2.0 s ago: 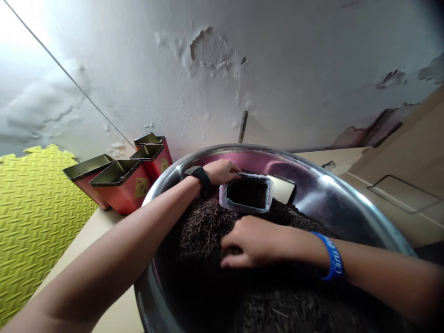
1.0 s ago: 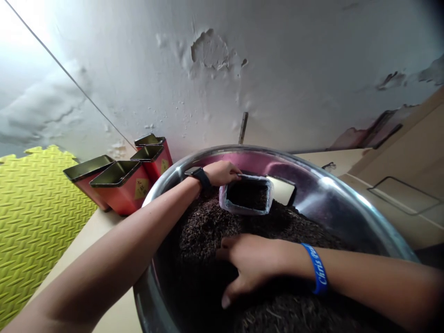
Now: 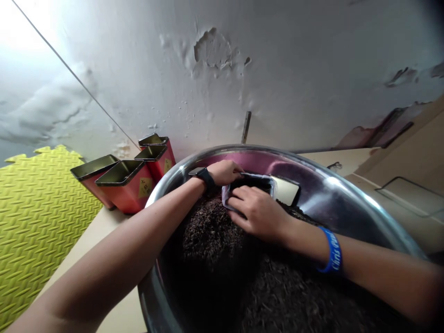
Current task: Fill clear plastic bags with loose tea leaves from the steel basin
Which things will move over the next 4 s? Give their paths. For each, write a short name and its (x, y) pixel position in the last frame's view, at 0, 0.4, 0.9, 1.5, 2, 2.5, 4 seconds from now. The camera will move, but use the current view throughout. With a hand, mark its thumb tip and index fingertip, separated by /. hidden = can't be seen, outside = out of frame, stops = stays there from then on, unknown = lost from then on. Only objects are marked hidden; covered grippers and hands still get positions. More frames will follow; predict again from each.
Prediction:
left hand: (243, 177)/(245, 176) (240, 173)/(242, 172) (239, 169)/(239, 167) (240, 171)/(241, 170) stops
right hand: (230, 214)/(230, 209) (232, 287)/(220, 238) (235, 317)/(244, 284) (225, 234)/(223, 225) outside/(223, 276) (226, 217)/(229, 206) (272, 171)/(263, 168)

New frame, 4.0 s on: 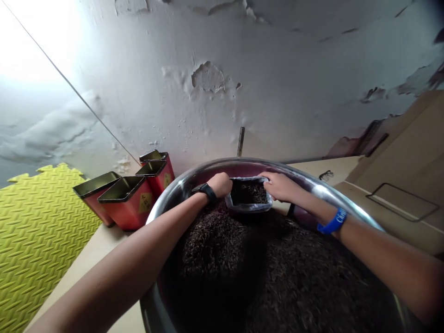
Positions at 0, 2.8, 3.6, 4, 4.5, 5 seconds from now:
red tea tin: (248, 203) (227, 199) (236, 197) (240, 197) stops
clear plastic bag: (248, 194) (242, 178) (240, 183) (242, 183) (244, 179) (244, 177)
right hand: (266, 182)/(258, 179) (247, 187)/(237, 198) (251, 160)/(248, 165) (253, 171)/(255, 180) (254, 174)/(260, 175) (256, 165)/(263, 166)

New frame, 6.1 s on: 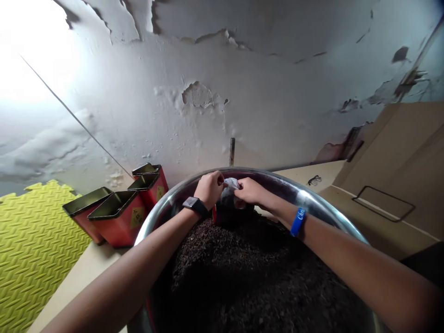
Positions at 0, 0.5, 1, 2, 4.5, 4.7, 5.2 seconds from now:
red tea tin: (230, 213) (230, 213) (232, 213) (228, 209) (395, 214) stops
clear plastic bag: (231, 190) (233, 189) (237, 200) hidden hidden hidden hidden
black and gold tin lid: (265, 213) (266, 210) (267, 209) (229, 189) hidden hidden hidden
red tea tin: (119, 218) (119, 218) (119, 218) (119, 218) (119, 218) (119, 218) (111, 191)
left hand: (224, 185)/(224, 182) (234, 198)/(238, 192) (225, 195)/(234, 201) unknown
right hand: (236, 196)/(231, 196) (233, 188)/(237, 195) (259, 192)/(260, 190) (230, 205)/(224, 186) unknown

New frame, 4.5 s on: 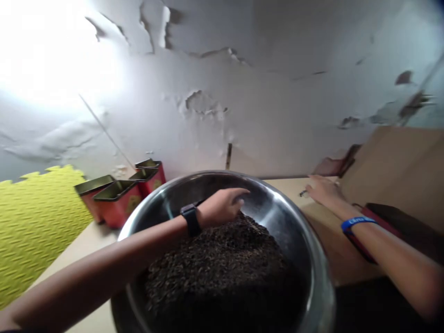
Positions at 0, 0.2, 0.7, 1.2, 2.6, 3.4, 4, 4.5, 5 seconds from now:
red tea tin: (118, 203) (118, 203) (112, 178) (105, 148) (223, 212) (220, 206) (220, 203) (215, 205) (211, 209)
clear plastic bag: hidden hidden hidden hidden hidden (216, 206) (219, 203) (205, 197) (223, 199)
left hand: (243, 201)/(250, 192) (165, 180)/(172, 175) unknown

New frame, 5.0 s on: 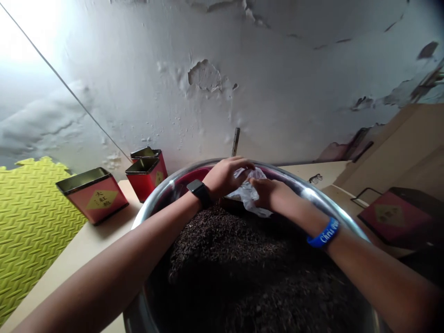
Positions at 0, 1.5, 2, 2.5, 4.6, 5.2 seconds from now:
red tea tin: (236, 203) (239, 196) (241, 201) (245, 204) (251, 196) (250, 191)
clear plastic bag: (250, 191) (241, 181) (242, 198) (245, 201) (256, 192) (254, 185)
left hand: (249, 172)/(257, 170) (232, 198)/(228, 165) (235, 182)/(233, 187) (233, 181)/(230, 185) (243, 195)/(247, 187) (236, 193)/(239, 179)
right hand: (252, 201)/(248, 184) (257, 206)/(251, 199) (240, 197)/(239, 199) unknown

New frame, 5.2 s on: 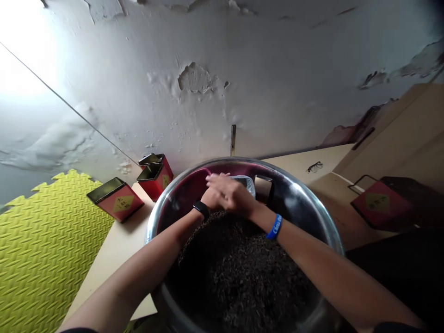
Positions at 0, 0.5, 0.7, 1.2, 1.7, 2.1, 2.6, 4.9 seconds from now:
red tea tin: (241, 191) (236, 191) (235, 188) (236, 188) (235, 188) (235, 189) (236, 190) (236, 199)
clear plastic bag: (244, 186) (237, 195) (236, 195) (236, 195) (236, 195) (236, 195) (236, 197) (237, 202)
left hand: (230, 194)/(232, 181) (225, 183)/(231, 177) (227, 180)/(229, 179) (224, 180)/(225, 179) (225, 180)/(225, 179) (225, 181)/(226, 179) (225, 183)/(228, 181) (223, 188)/(229, 184)
right hand: (218, 195)/(206, 185) (246, 183)/(240, 179) (246, 182)/(241, 179) (246, 179)/(241, 178) (245, 179)/(241, 178) (246, 180)/(241, 179) (248, 183)/(241, 179) unknown

